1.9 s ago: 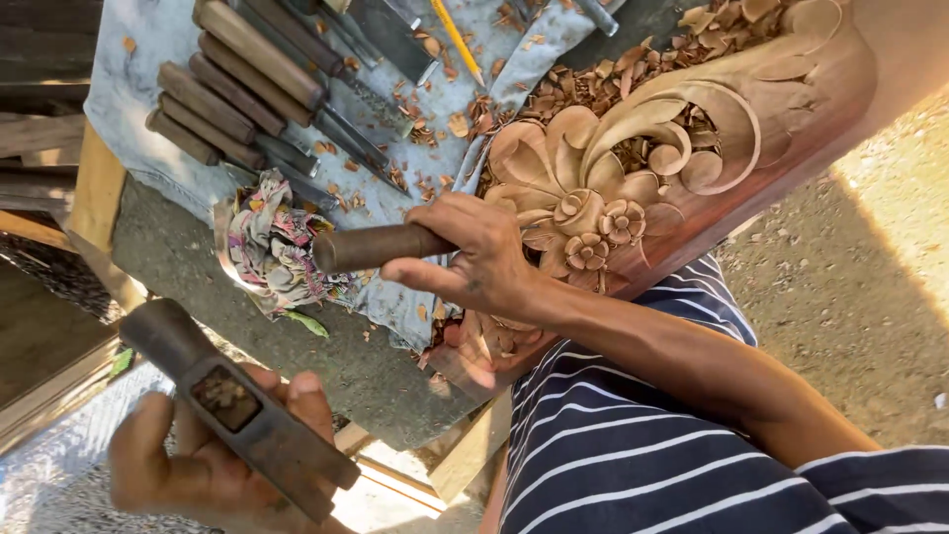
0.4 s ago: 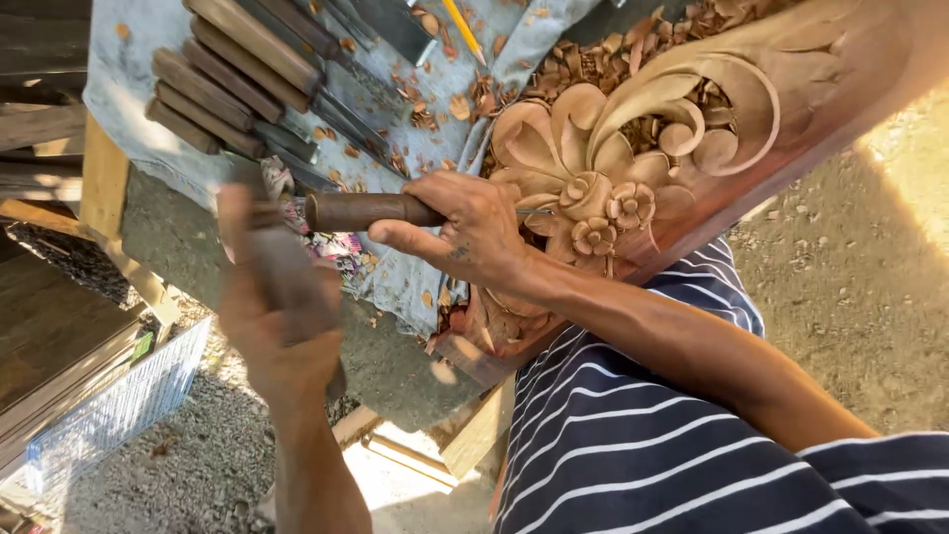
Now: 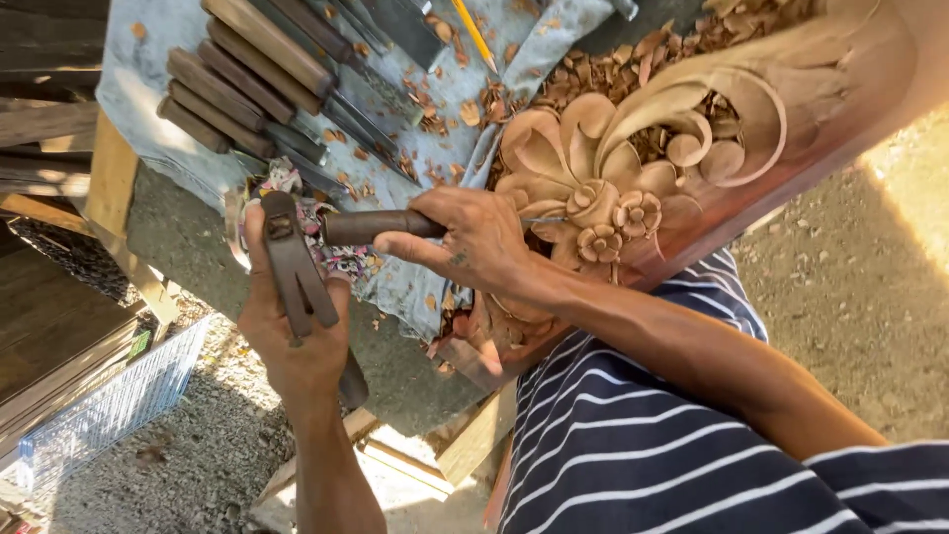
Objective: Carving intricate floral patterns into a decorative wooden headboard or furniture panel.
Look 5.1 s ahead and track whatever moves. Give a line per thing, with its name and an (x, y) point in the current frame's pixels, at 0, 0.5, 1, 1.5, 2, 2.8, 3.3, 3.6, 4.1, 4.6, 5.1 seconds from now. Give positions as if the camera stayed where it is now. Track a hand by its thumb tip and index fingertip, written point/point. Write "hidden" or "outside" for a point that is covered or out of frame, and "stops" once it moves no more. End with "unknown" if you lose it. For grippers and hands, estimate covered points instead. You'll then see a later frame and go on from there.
claw hammer: (300, 274) (258, 323) (276, 352) (341, 269) (324, 277) (311, 372) (334, 413) (326, 414) (331, 489) (356, 463) (330, 438)
narrow chisel with dark handle: (427, 224) (418, 254) (435, 239) (441, 223) (430, 229) (506, 353) (465, 382) (465, 373) (459, 368) (443, 345) (441, 328)
left hand: (332, 271)/(249, 214) (310, 315)/(197, 268) (334, 335)/(212, 292) (330, 288)/(289, 229) (350, 289)/(276, 229) (351, 355)/(269, 315) (375, 402)/(291, 370) (371, 404)/(287, 370) (377, 448)/(356, 456) (384, 425)/(366, 427) (364, 404)/(301, 391)
right hand: (385, 252)/(415, 221) (384, 296)/(403, 246) (395, 276)/(418, 227) (403, 260)/(421, 215) (387, 250)/(410, 213) (467, 442)/(496, 396) (468, 431)/(476, 377) (466, 420)/(469, 366) (458, 419)/(464, 365) (431, 389)/(444, 346) (427, 370)/(442, 331)

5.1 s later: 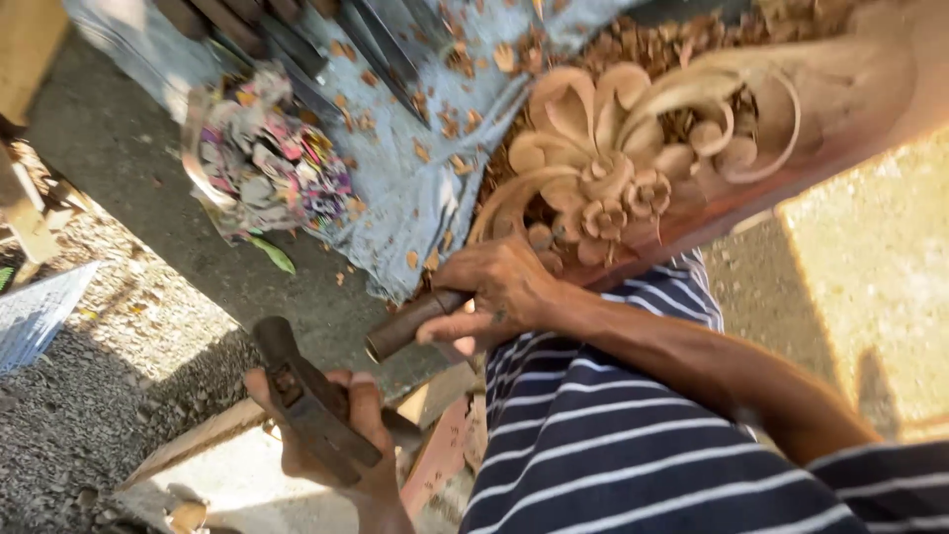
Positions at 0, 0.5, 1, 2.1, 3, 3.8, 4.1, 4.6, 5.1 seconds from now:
claw hammer: (314, 412) (347, 389) (341, 389) (372, 399) (326, 386) (382, 368) (350, 379) (364, 362) (314, 390)
narrow chisel with dark handle: (448, 300) (448, 286) (460, 316) (454, 304) (451, 293) (455, 294) (497, 392) (598, 298) (496, 348)
left hand: (354, 377)/(281, 359) (381, 361)/(298, 341) (374, 371)/(316, 343) (374, 389)/(317, 370) (365, 366)/(274, 351) (351, 373)/(338, 335) (386, 367)/(303, 340) (392, 362)/(323, 330) (363, 372)/(260, 337)
right hand: (432, 344)/(447, 303) (439, 329)/(447, 285) (444, 352)/(454, 302) (435, 353)/(438, 302) (435, 335)/(440, 290) (436, 327)/(456, 290) (492, 442)/(499, 364) (567, 323)/(595, 229) (481, 382)/(486, 339)

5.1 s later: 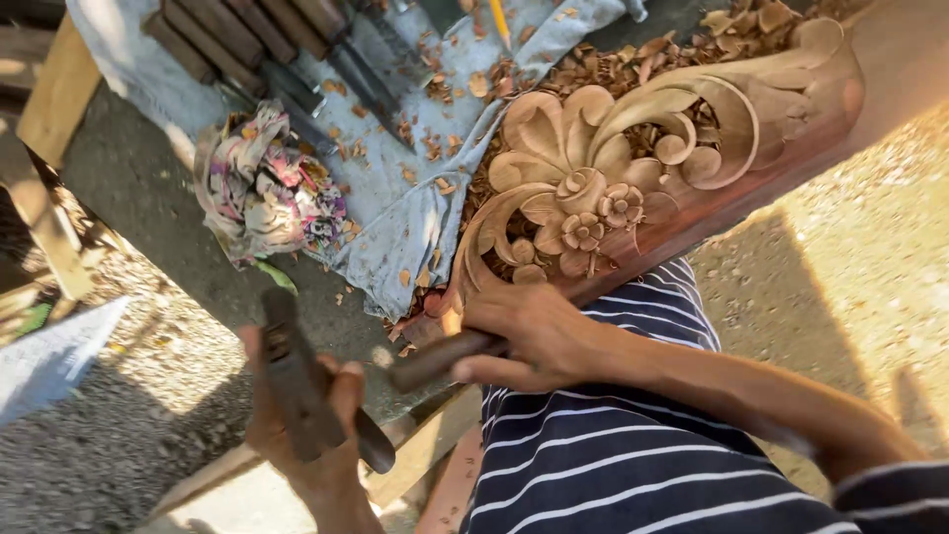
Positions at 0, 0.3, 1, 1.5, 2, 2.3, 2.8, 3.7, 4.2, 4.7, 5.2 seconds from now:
claw hammer: (304, 383) (223, 412) (375, 301) (355, 281) (346, 301) (292, 343) (305, 368) (300, 394) (368, 348) (321, 326) (330, 359)
narrow chisel with dark handle: (477, 344) (453, 269) (485, 234) (460, 233) (441, 249) (427, 294) (447, 266) (468, 267) (470, 263) (452, 248) (441, 273)
left hand: (352, 367)/(255, 330) (308, 386)/(160, 362) (351, 299)/(327, 274) (357, 293)/(270, 230) (350, 304)/(296, 255) (297, 326)/(254, 290) (360, 360)/(247, 307) (239, 358)/(283, 356) (339, 340)/(366, 342) (309, 318)/(302, 264) (357, 359)/(299, 313)
right hand: (462, 375)/(469, 336) (427, 300)/(436, 259) (456, 266)/(470, 220) (429, 259)/(446, 221) (415, 275)/(434, 242) (410, 328)/(417, 283) (424, 300)/(434, 256) (447, 306)/(451, 254) (450, 297)/(455, 248) (430, 274)/(437, 232) (425, 298)/(428, 266)

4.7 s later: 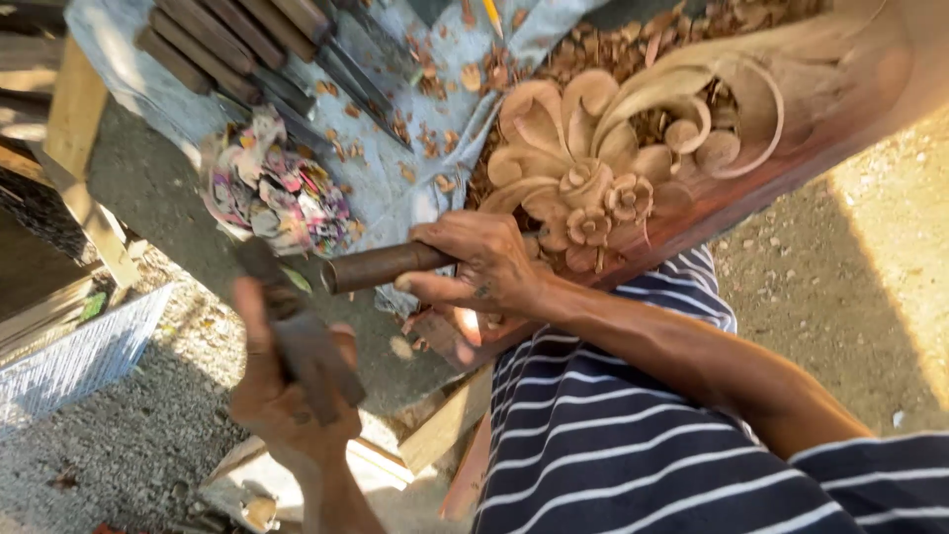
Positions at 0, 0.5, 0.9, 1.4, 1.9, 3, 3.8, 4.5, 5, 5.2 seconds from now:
claw hammer: (305, 338) (319, 367) (353, 379) (377, 425) (466, 504) (514, 480) (443, 456) (452, 502) outside (534, 513)
narrow chisel with dark handle: (430, 255) (424, 279) (422, 353) (507, 431) (556, 399) (511, 379) (488, 364) (525, 383) (534, 384) (525, 382)
left hand: (290, 332)/(285, 278) (346, 366)/(289, 324) (360, 383)/(321, 344) (412, 408)/(407, 403) (494, 459)/(480, 470) (516, 452)/(525, 450) (465, 434)/(442, 438) (487, 459)/(475, 470) (526, 492)/(512, 501) (559, 471)/(548, 481)
right hand: (408, 283)/(415, 240) (408, 305)/(411, 272) (421, 382)/(433, 350) (510, 479)/(522, 420) (585, 446)/(576, 379) (513, 416)/(519, 370) (474, 397)/(484, 352) (535, 431)/(538, 370) (546, 428)/(550, 373) (536, 428)/(543, 378)

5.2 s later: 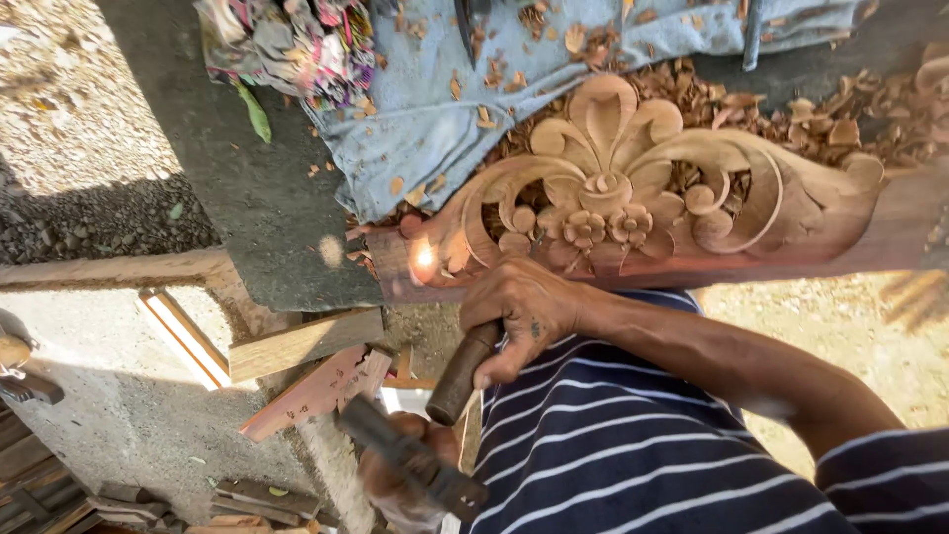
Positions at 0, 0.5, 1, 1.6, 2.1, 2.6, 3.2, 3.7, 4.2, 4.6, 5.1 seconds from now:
claw hammer: (415, 460) (381, 419) (354, 339) (359, 273) (443, 272) (417, 268) (504, 217) (514, 197) (513, 188) (520, 186) outside
narrow chisel with dark handle: (483, 338) (457, 315) (446, 272) (455, 341) (571, 293) (719, 49) (653, 27) (645, 34) (645, 31) (643, 34) (637, 50)
left hand: (457, 430)/(440, 436) (418, 389)/(412, 391) (377, 342)/(382, 336) (373, 272)/(370, 274) (454, 301)/(431, 283) (436, 283)/(395, 242) (501, 236)/(480, 141) (501, 222)/(490, 118) (504, 218)/(490, 114) (497, 220)/(498, 110) outside
right hand: (482, 384)/(497, 342) (448, 355)/(466, 315) (429, 305)/(452, 274) (423, 365)/(439, 323) (539, 299)/(590, 248) (780, 13)/(687, 22) (686, 5)/(627, 66) (676, 2)/(621, 62) (678, 4)/(622, 59) (674, 6)/(620, 62) (671, 7)/(619, 61)

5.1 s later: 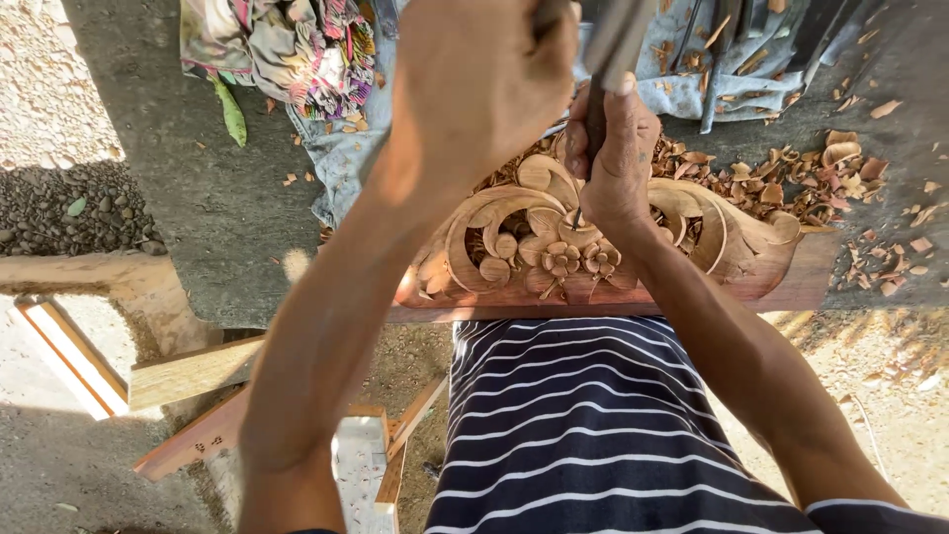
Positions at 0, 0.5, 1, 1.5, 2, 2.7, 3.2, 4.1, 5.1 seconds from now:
claw hammer: (601, 30) (610, 39) (618, 47) (616, 37) (616, 33) (602, 62) (669, 57) (680, 49) outside
narrow chisel with dark handle: (596, 116) (600, 106) (584, 160) (581, 157) (584, 159) (687, 124) (613, 169) (614, 195) (642, 110)
right hand: (627, 88)/(579, 121) (622, 89)/(581, 126) (604, 111)/(582, 142) (603, 110)/(581, 153) (603, 112)/(582, 150) (722, 127)/(641, 138) (643, 111)/(595, 133) (656, 114)/(603, 115) (691, 74)/(618, 105)

